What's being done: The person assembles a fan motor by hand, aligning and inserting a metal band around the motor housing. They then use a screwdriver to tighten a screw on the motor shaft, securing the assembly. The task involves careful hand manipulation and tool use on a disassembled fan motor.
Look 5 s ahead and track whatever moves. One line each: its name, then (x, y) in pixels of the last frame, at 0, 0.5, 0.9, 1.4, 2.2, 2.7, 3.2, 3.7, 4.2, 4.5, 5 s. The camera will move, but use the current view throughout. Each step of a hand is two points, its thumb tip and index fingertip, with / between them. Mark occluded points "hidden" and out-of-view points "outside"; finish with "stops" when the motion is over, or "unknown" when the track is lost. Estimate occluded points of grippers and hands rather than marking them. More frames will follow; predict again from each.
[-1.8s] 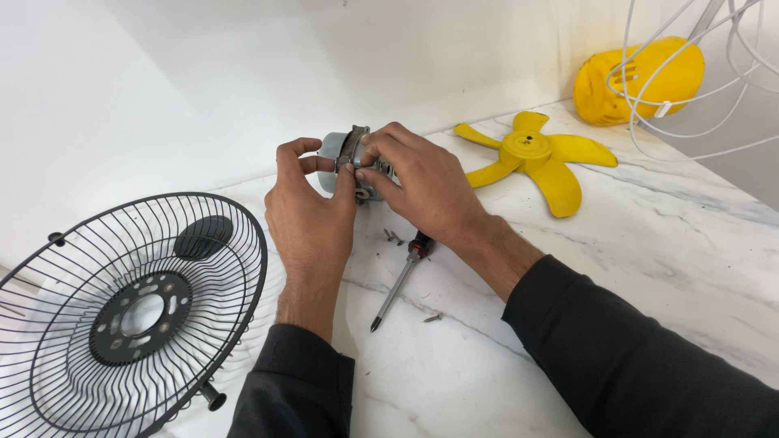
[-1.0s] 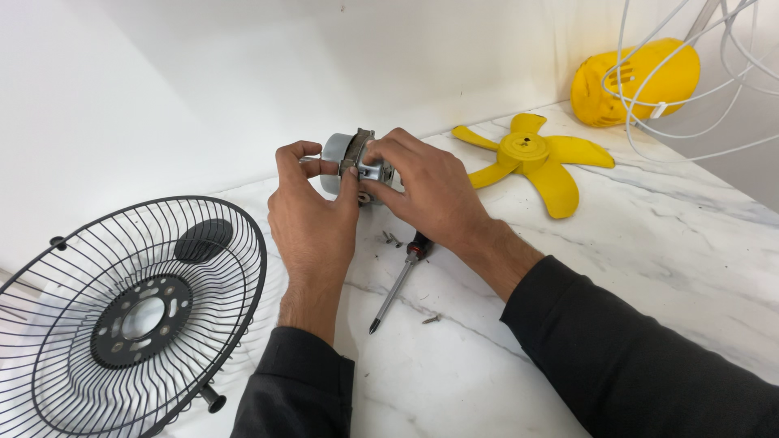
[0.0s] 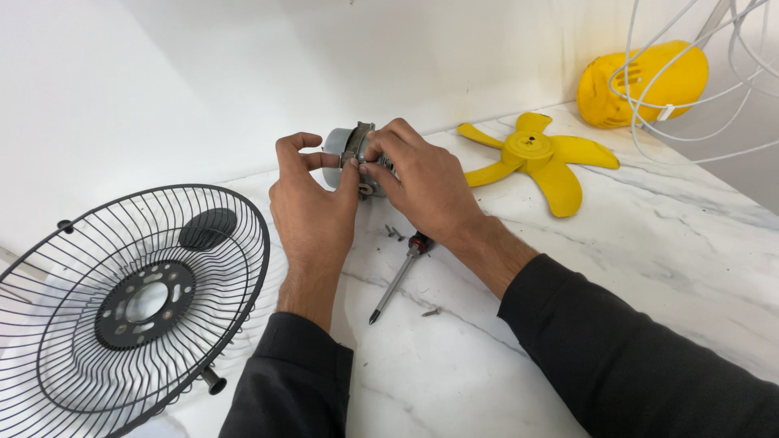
left hand: (352, 168)/(316, 145) (352, 167)/(316, 148) (355, 165)/(318, 147) (352, 166)/(333, 153) (364, 174)/(346, 146) (364, 170)/(349, 149) (358, 168)/(344, 144) (356, 168)/(340, 143) stops
right hand: (367, 170)/(374, 159) (367, 172)/(373, 160) (369, 173)/(372, 158) (368, 188)/(374, 129) (361, 198)/(385, 138) (368, 187)/(374, 158) (366, 177)/(374, 160) (371, 176)/(380, 163) (368, 173)/(376, 164) (373, 175)/(374, 162) (377, 172)/(386, 167)

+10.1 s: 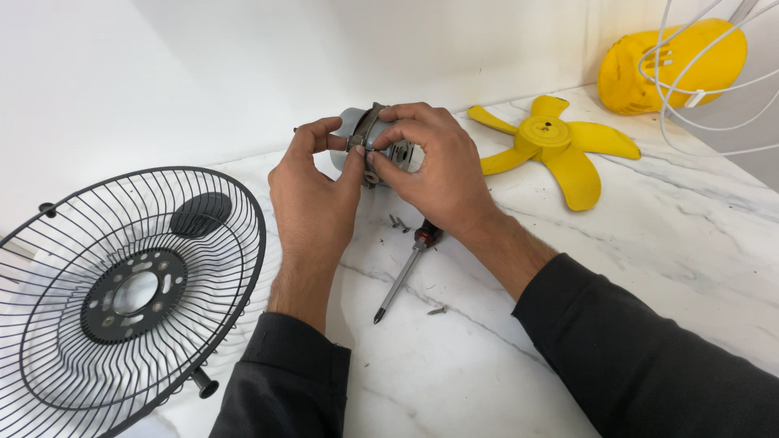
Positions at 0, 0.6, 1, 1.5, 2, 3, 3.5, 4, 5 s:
left hand: (357, 153)/(334, 127) (356, 152)/(335, 126) (357, 151)/(334, 125) (359, 151)/(337, 128) (358, 153)/(338, 128) (359, 152)/(342, 131) (361, 153)/(356, 145) (361, 153)/(360, 145) (363, 159)/(361, 154)

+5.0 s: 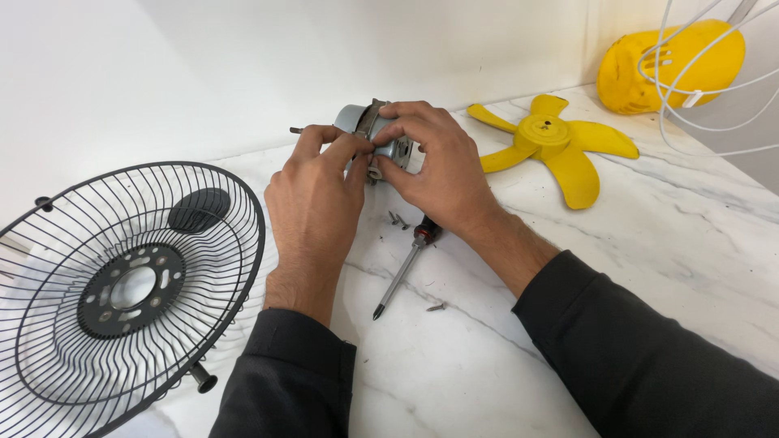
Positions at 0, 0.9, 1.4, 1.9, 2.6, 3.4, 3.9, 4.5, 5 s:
left hand: (362, 155)/(361, 149) (362, 159)/(345, 142) (363, 154)/(341, 139) (363, 152)/(342, 139) (361, 145)/(345, 135) (359, 142)/(345, 137) (361, 140)/(343, 136) (362, 144)/(342, 132) (367, 139)/(349, 132)
right hand: (381, 165)/(379, 144) (377, 165)/(373, 153) (381, 162)/(380, 153) (387, 146)/(384, 137) (379, 146)/(377, 138) (379, 145)/(386, 139) (378, 149)/(379, 140) (377, 147)/(381, 139) (377, 140)/(383, 136)

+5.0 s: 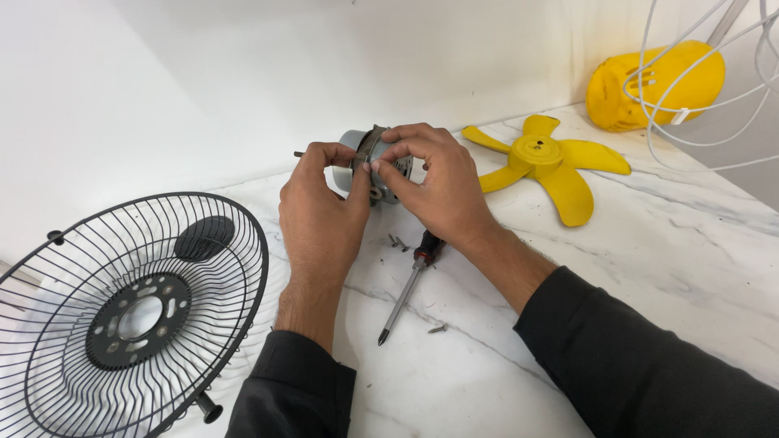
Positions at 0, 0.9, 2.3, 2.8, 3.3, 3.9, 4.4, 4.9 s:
right hand: (378, 168)/(383, 164) (383, 165)/(386, 155) (382, 167)/(387, 156) (380, 159)/(388, 154) (386, 168)/(391, 155) (384, 162)/(392, 146) (392, 160)/(386, 143) (387, 171)/(388, 158)

